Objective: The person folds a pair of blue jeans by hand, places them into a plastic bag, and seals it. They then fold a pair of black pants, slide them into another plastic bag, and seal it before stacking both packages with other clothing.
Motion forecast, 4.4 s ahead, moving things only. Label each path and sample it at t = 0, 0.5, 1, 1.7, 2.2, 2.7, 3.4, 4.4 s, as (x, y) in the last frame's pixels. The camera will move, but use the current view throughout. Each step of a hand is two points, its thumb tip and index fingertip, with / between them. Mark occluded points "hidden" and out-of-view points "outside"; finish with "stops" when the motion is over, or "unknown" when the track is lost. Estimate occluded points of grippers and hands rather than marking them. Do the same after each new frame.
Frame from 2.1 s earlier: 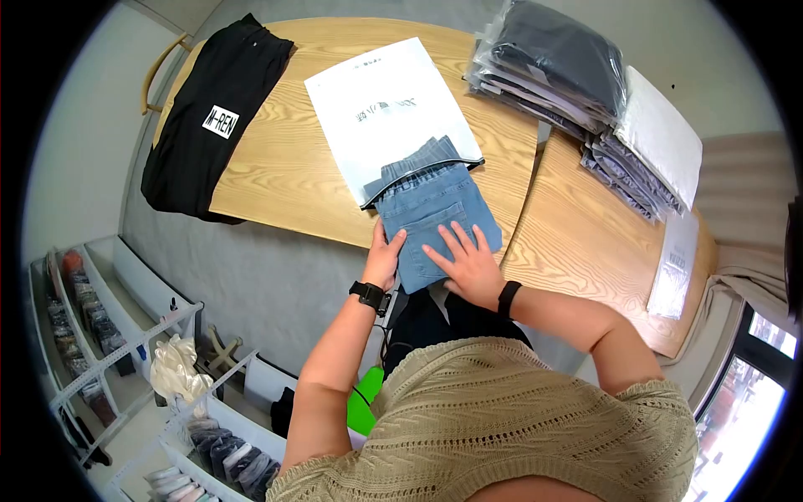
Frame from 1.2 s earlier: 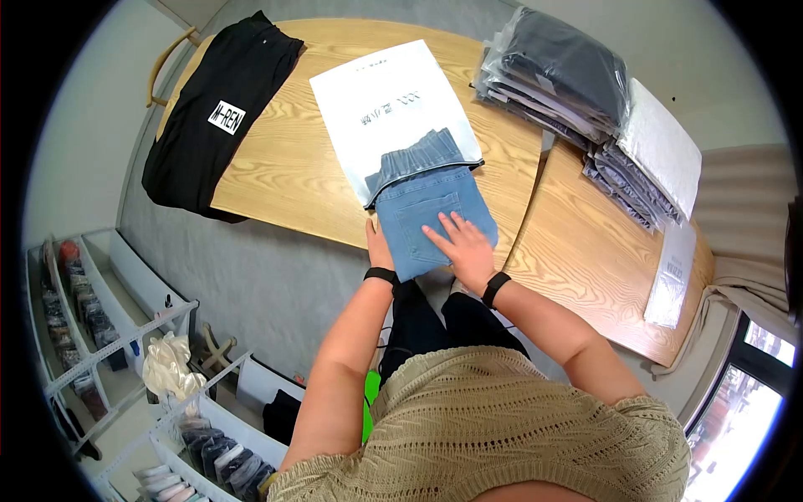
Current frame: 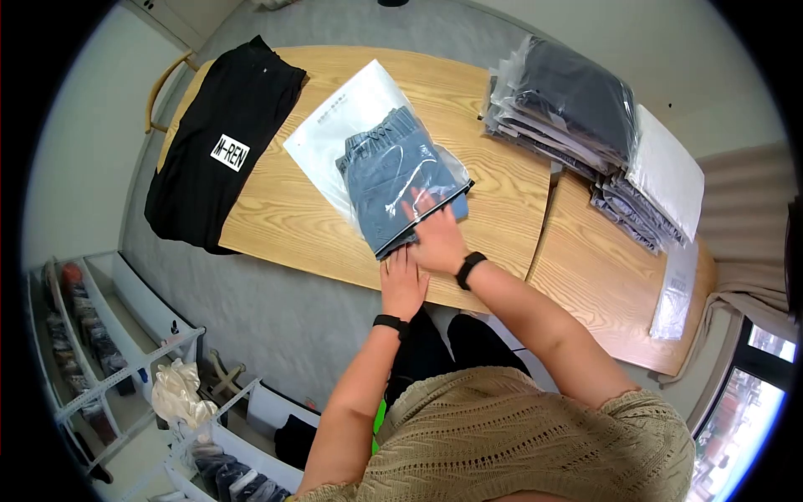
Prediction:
folded blue jeans: (399, 179) (396, 180) (429, 214) (429, 213) (433, 216) (461, 223) (454, 224) (440, 192)
white and clear plastic zip bag: (376, 157) (376, 155) (413, 179) (427, 202) (433, 207) (431, 199) (432, 196) (440, 176)
left hand: (423, 271)/(407, 248) (374, 250)/(368, 251) (397, 288)/(389, 292) (425, 286)/(420, 284) (451, 132)/(460, 126) (425, 127)/(421, 127) (481, 314)/(487, 298) (455, 292)/(437, 263)
right hand: (413, 235)/(405, 199) (426, 204)/(444, 185) (455, 236)/(459, 218) (458, 232)/(466, 212) (457, 214)/(467, 202) (492, 235)/(494, 223) (489, 215)/(485, 218) (467, 218)/(468, 216)

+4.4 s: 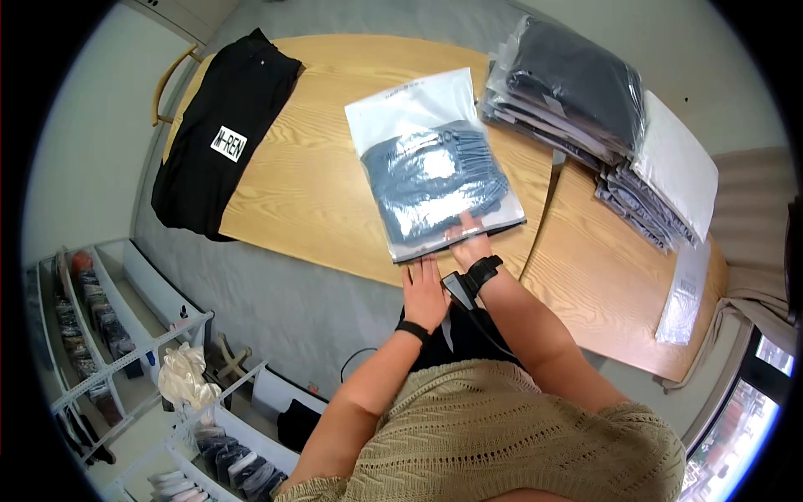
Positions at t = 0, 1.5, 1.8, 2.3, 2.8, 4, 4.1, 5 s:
folded blue jeans: (433, 179) (411, 159) (407, 161) (396, 156) (385, 149) (399, 174) (402, 186) hidden
white and clear plastic zip bag: (430, 163) (417, 196) (416, 194) (411, 191) (401, 184) (410, 214) (414, 224) (445, 213)
left hand: (446, 283)/(428, 253) (372, 290)/(367, 294) (374, 287)/(367, 294) (372, 293)/(365, 301) (370, 290)/(361, 297) (349, 242)/(349, 259) (350, 267)/(350, 272) (341, 170)/(354, 174)
right hand: (461, 207)/(463, 205) (430, 183)/(423, 190) (429, 200)/(441, 198) (415, 172)/(425, 142) (390, 164)/(412, 136) (485, 239)/(484, 248) (493, 257)/(490, 262) (581, 198)/(568, 182)

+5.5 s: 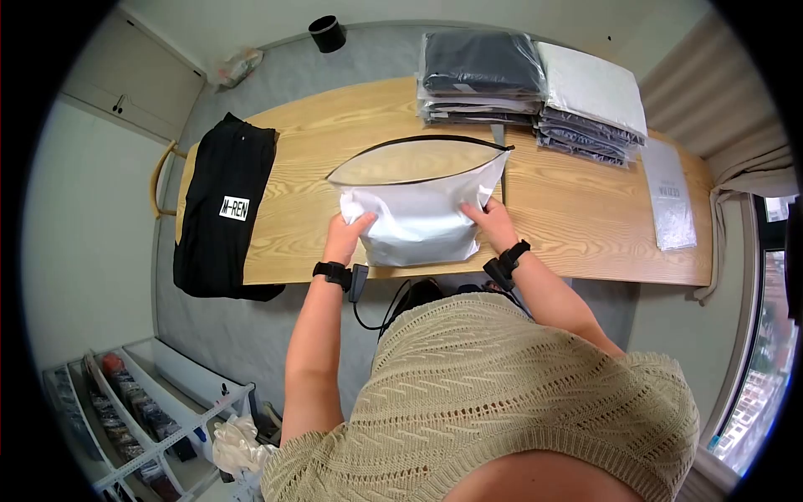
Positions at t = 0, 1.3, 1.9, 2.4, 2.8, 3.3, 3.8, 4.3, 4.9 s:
folded blue jeans: hidden (443, 203) (445, 207) (441, 184) (442, 184) (442, 183) (440, 179) stops
white and clear plastic zip bag: (418, 205) (448, 220) (452, 239) (448, 215) (445, 216) (445, 215) (445, 205) stops
left hand: (370, 209)/(371, 208) (391, 252)/(401, 246) (402, 266)/(416, 259) (394, 228)/(396, 237) (391, 230)/(393, 240) (384, 228)/(383, 235) (447, 216)/(444, 185) unknown
right hand: (464, 203)/(464, 194) (512, 240)/(512, 218) (509, 256)/(494, 247) (512, 215)/(509, 222) (508, 214)/(512, 224) (449, 219)/(448, 198) (454, 211)/(450, 188) (455, 211)/(450, 189) (454, 219)/(453, 195)

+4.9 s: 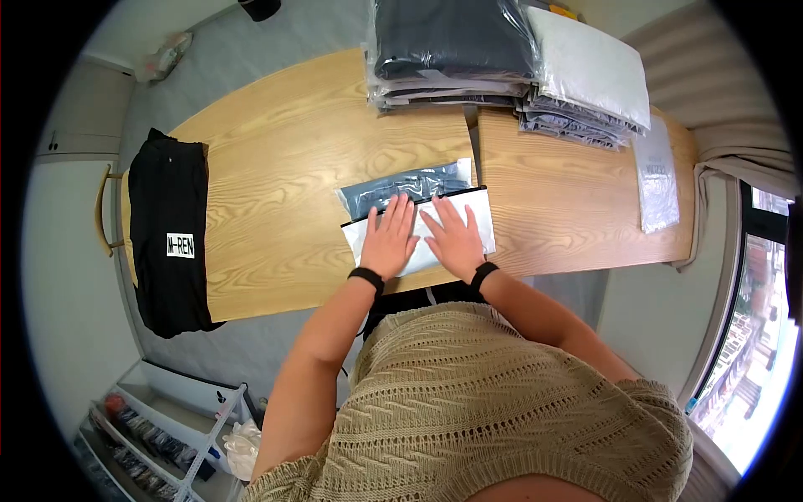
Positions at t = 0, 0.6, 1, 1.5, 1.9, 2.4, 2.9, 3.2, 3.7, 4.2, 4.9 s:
folded blue jeans: (404, 187) (406, 181) (402, 182) (408, 185) (389, 214) hidden hidden hidden hidden hidden hidden
white and clear plastic zip bag: (414, 220) (412, 204) (410, 214) (415, 220) (421, 234) (409, 200) (396, 202) (395, 216) (407, 233) (400, 219) (402, 223)
right hand: (427, 236)/(423, 209) (423, 221)/(417, 197) (422, 223)/(416, 198) (477, 243)/(475, 226) (485, 244)/(485, 220) (460, 202)/(465, 172) (448, 214)/(455, 180) (455, 203)/(461, 196) (423, 244)/(421, 220) (410, 225)/(400, 199) (412, 230)/(404, 198)

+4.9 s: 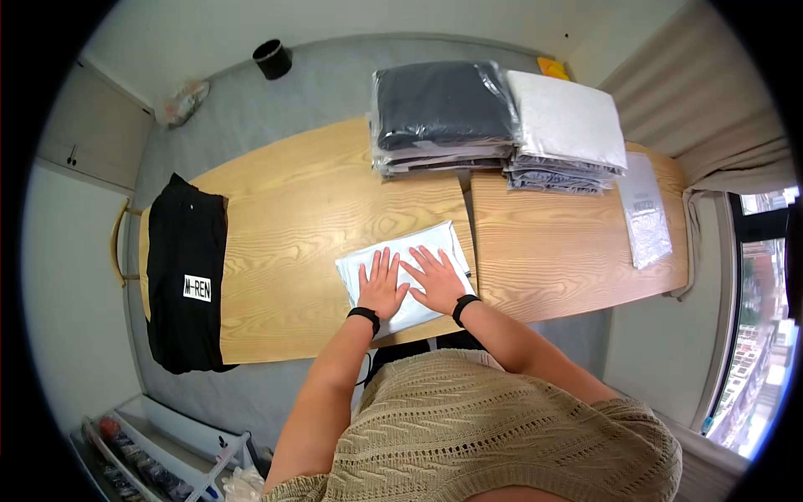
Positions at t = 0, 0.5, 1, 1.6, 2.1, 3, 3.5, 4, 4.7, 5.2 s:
white and clear plastic zip bag: (404, 279) (405, 278) (409, 275) (449, 79) (448, 94) stops
black pants with white M-REN label: (187, 276) (187, 276) (187, 276) (187, 276) (187, 276) (189, 282) (187, 283) (268, 305) (362, 290) (445, 324)
left hand: (406, 283)/(395, 252) (358, 303)/(346, 296) (360, 313)/(354, 290) (391, 103)/(382, 83) (372, 110)/(355, 104) (219, 335)/(207, 331) (213, 323)/(206, 317) (357, 317)/(357, 307) (284, 278)/(275, 283) (469, 356)/(460, 338)
right hand: (413, 284)/(406, 256) (443, 269)/(460, 259) (455, 292)/(457, 270) (523, 83)/(530, 68) (521, 102)/(534, 89) (435, 274)/(430, 255) (382, 296)/(373, 276) (365, 340)/(353, 310) (413, 331)/(416, 315) (508, 334)/(516, 303)

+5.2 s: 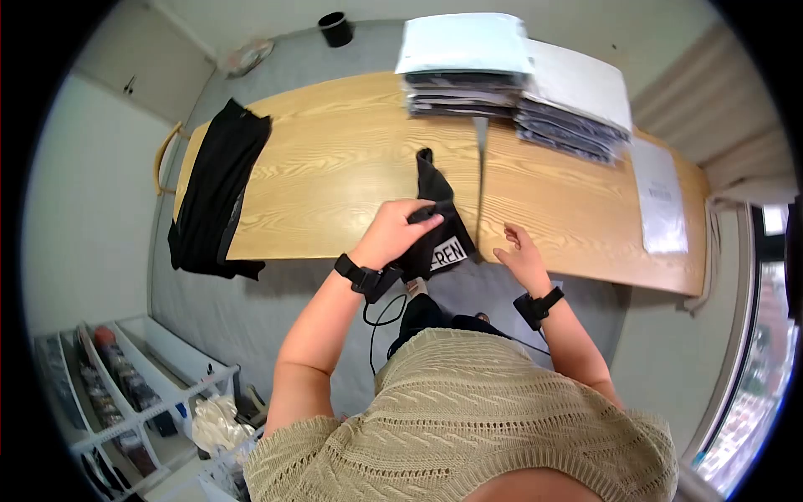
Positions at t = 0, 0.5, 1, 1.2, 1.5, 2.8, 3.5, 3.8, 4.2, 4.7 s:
black pants with white M-REN label: (435, 226) (676, 401) (683, 452) (678, 472) (676, 492) (679, 465) (681, 471) (692, 449) (702, 409) (691, 364)
left hand: (439, 216)/(435, 203) (619, 323)/(616, 306) (674, 345)/(675, 339) (681, 368)/(685, 362) (697, 377)/(700, 370) (656, 395)/(681, 382) (660, 379)/(668, 370) (689, 372)/(697, 365) (730, 352)/(741, 342) unknown
right hand: (495, 249)/(507, 223) (620, 319)/(632, 280) (658, 426)/(662, 419) (651, 465)/(655, 463) (642, 490)/(646, 488) (659, 398)/(673, 393) (653, 390)/(669, 380) (628, 365)/(636, 354) (594, 337)/(603, 327) (559, 329)/(562, 322)

